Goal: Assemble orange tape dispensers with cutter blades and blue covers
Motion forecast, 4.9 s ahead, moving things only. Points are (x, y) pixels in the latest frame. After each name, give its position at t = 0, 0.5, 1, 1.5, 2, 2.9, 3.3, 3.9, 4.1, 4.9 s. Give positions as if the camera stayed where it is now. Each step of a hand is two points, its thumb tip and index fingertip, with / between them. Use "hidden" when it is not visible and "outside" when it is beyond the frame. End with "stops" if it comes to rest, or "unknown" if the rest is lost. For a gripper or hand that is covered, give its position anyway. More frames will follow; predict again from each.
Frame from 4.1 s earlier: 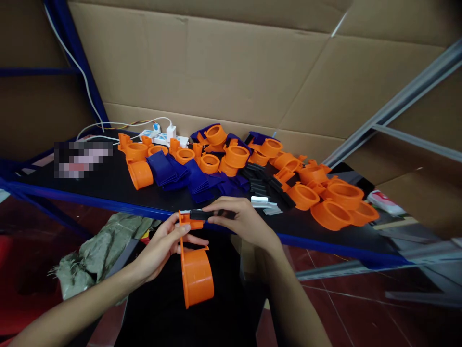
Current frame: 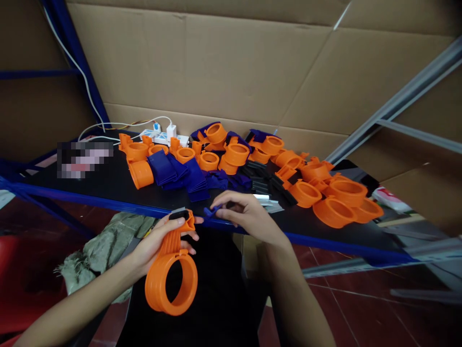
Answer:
orange tape dispenser body: (173, 267) (169, 266) (171, 265) (171, 267) (175, 269) (191, 274) (183, 253) (169, 252) (184, 251) (192, 237)
black plastic insert: (179, 215) (173, 214) (174, 213) (175, 215) (175, 214) (178, 212) (172, 208) hidden hidden hidden
small blue end cap: (209, 212) (186, 213) (189, 213) (190, 217) (190, 216) (194, 211) (185, 208) (136, 210) (157, 209) (163, 208)
left hand: (187, 220)/(192, 214) (184, 216)/(189, 212) (185, 218)/(185, 212) (184, 220)/(186, 213) (187, 219)/(186, 215) (165, 218)/(184, 200) (170, 221)/(175, 199) (133, 204)/(173, 193) (156, 201)/(186, 205) (171, 205)/(181, 202)
right hand: (217, 207)/(212, 204) (195, 213)/(183, 204) (194, 222)/(185, 201) (194, 224)/(184, 210) (193, 225)/(187, 212) (200, 224)/(197, 218) (188, 258)/(187, 243) (188, 226)/(185, 238) (201, 171)/(207, 171) (217, 164)/(208, 154)

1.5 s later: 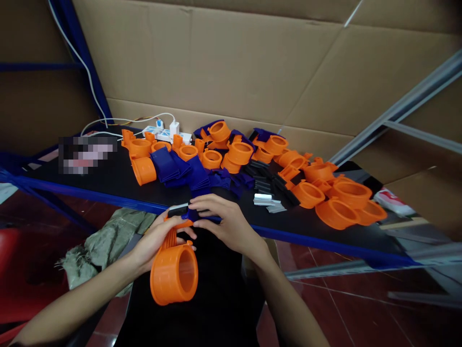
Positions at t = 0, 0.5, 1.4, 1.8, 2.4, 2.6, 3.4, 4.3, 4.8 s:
orange tape dispenser body: (173, 263) (177, 266) (194, 271) (186, 250) (172, 249) (186, 248) (194, 234) stops
small blue end cap: (193, 214) (193, 213) (197, 208) (188, 205) (139, 207) (160, 206) (166, 205) stops
blue plastic cover: hidden hidden hidden hidden hidden hidden (206, 163) (196, 210) (198, 209)
left hand: (187, 217)/(189, 210) (190, 216)/(188, 213) (169, 215)/(188, 198) (173, 218)/(178, 196) (137, 200)/(177, 190) (159, 198)/(189, 203) (174, 202)/(184, 199) (168, 199)/(174, 198) (172, 203)/(176, 200)
right hand: (197, 221)/(187, 208) (196, 223)/(190, 209) (203, 222)/(200, 215) (191, 256)/(190, 240) (192, 223)/(187, 235) (205, 168)/(210, 169) (220, 162)/(212, 152) (201, 222)/(201, 212) (203, 224)/(204, 210)

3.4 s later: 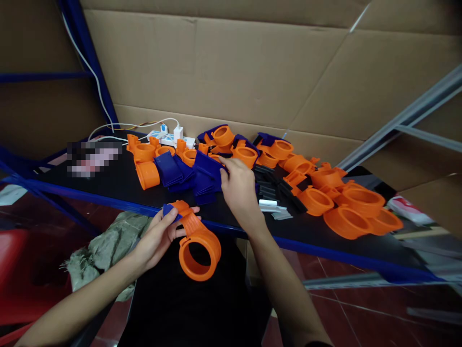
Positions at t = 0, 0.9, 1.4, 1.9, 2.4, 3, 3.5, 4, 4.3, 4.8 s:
orange tape dispenser body: (196, 241) (194, 240) (197, 243) (193, 242) (172, 247) (174, 270) (176, 253) (192, 230) (253, 183) (271, 136)
small blue end cap: (168, 210) (164, 210) (167, 212) (166, 209) (164, 268) (158, 304) (165, 277) (150, 219) (218, 164) hidden
blue plastic cover: (209, 168) (197, 218) (199, 218) (195, 217) (199, 250) (199, 265) (203, 250) (190, 211) (244, 162) (271, 118)
left hand: (177, 207)/(186, 204) (170, 205)/(177, 203) (174, 209)/(178, 206) (173, 206)/(178, 204) (190, 278)/(175, 220) (184, 299)/(180, 243) (186, 276)/(172, 223) (164, 211)/(163, 199) (174, 210)/(182, 198) (188, 220)/(198, 224)
right hand: (224, 167)/(215, 157) (203, 229)/(203, 219) (205, 231)/(206, 216) (204, 228)/(205, 215) (201, 239)/(211, 226) (202, 256)/(209, 240) (200, 234)/(202, 227) (211, 223)/(199, 202) (266, 169)/(262, 167) (280, 131)/(279, 131)

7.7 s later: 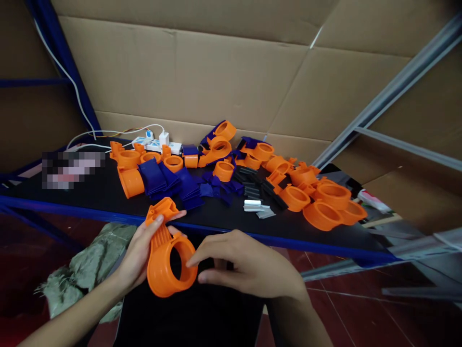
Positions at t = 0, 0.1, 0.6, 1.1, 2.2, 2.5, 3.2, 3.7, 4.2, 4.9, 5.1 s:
orange tape dispenser body: (168, 252) (170, 260) (162, 272) (167, 277) (176, 284) (168, 285) (166, 285) (167, 288) (176, 280) (180, 267) (177, 266)
serrated metal blade: hidden hidden (253, 204) (245, 204) (189, 230) (190, 226) (190, 227) (192, 231) (187, 222) (175, 213) (173, 213)
black plastic insert: hidden hidden hidden hidden hidden hidden hidden (265, 198) (257, 201) (177, 219) (174, 219)
left hand: (165, 216)/(178, 209) (172, 222)/(181, 218) (174, 220)/(178, 232) (181, 228)/(184, 227) (194, 244)/(193, 238) (186, 233)/(190, 236) (186, 234)/(191, 233) (189, 237)/(192, 240) (186, 232)/(189, 231) (181, 227)/(183, 218) (180, 226)/(181, 218)
right hand: (199, 275)/(186, 266) (213, 243)/(203, 238) (254, 207)/(251, 205) (250, 204)/(250, 206) (196, 232)/(195, 232) (196, 209)/(194, 205) (235, 186)/(235, 180) (263, 200)/(258, 195) (253, 201)/(250, 194) (188, 219)/(191, 221) (187, 220)/(187, 222)

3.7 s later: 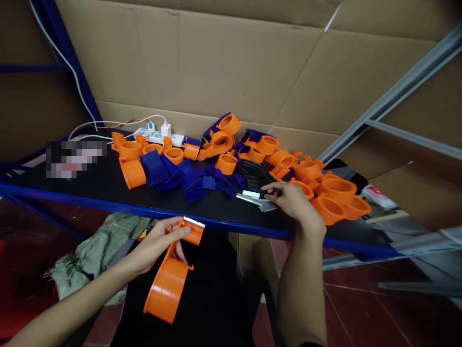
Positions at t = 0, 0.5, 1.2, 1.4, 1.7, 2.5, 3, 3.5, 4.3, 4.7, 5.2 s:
orange tape dispenser body: (170, 275) (178, 268) (183, 256) (180, 255) (170, 254) (169, 255) (168, 254) (166, 246) (168, 254) (169, 259) (164, 265)
serrated metal blade: (194, 222) (189, 213) (177, 204) (175, 204) (170, 202) (166, 202) (164, 201) (159, 198) (166, 202) (169, 204) (169, 207)
black plastic insert: (268, 191) (260, 193) (179, 210) (176, 209) (170, 207) (167, 207) (165, 205) (162, 201) (167, 207) (170, 208) (170, 211)
small blue end cap: hidden hidden hidden hidden hidden (190, 200) (179, 216) (172, 210) (185, 204) (192, 204) (182, 215)
left hand: (191, 227)/(194, 230) (188, 222)/(190, 222) (183, 218)/(185, 209) (182, 217)/(183, 209) (174, 211)/(177, 207) (172, 210)/(177, 207) (169, 208)/(170, 209) (164, 201)/(170, 206) (173, 209)/(173, 204) (175, 211)/(176, 205) (175, 215)/(178, 210)
right hand: (266, 194)/(260, 189) (256, 194)/(253, 186) (190, 209)/(193, 212) (189, 211)/(189, 213) (191, 203)/(189, 203) (194, 200)/(194, 201) (183, 226)/(174, 204) (177, 212)/(173, 207) (185, 211)/(181, 197) (195, 211)/(187, 195) (186, 222)/(176, 208)

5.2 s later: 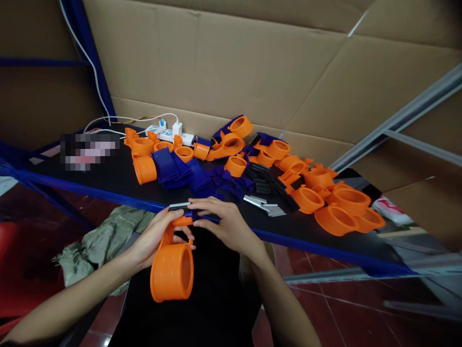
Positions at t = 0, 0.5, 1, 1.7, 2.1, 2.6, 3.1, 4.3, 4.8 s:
orange tape dispenser body: (172, 261) (175, 267) (189, 268) (194, 242) (176, 239) (174, 238) (181, 231) (179, 229) (179, 255)
serrated metal blade: (179, 204) (177, 208) (185, 201) (170, 195) (162, 191) hidden hidden (166, 226) (165, 256)
small blue end cap: (192, 214) (190, 220) (200, 212) (168, 203) (152, 199) (155, 197) (162, 197) (165, 248) (166, 283)
blue plastic cover: hidden hidden hidden hidden hidden (205, 161) (194, 199) (202, 242) (201, 252)
left hand: (185, 213)/(187, 208) (186, 220)/(188, 213) (173, 213)/(190, 194) (160, 200)/(184, 195) (155, 199)/(179, 193) (163, 194)/(181, 196) (165, 192)/(177, 191) (190, 250)/(183, 201) (190, 287)/(189, 233)
right hand: (196, 221)/(187, 206) (197, 229)/(189, 211) (202, 223)/(195, 195) (193, 235)/(188, 227) (203, 172)/(204, 179) (214, 158)/(213, 159) (204, 212)/(190, 194) (193, 222)/(191, 210) (198, 242)/(206, 229)

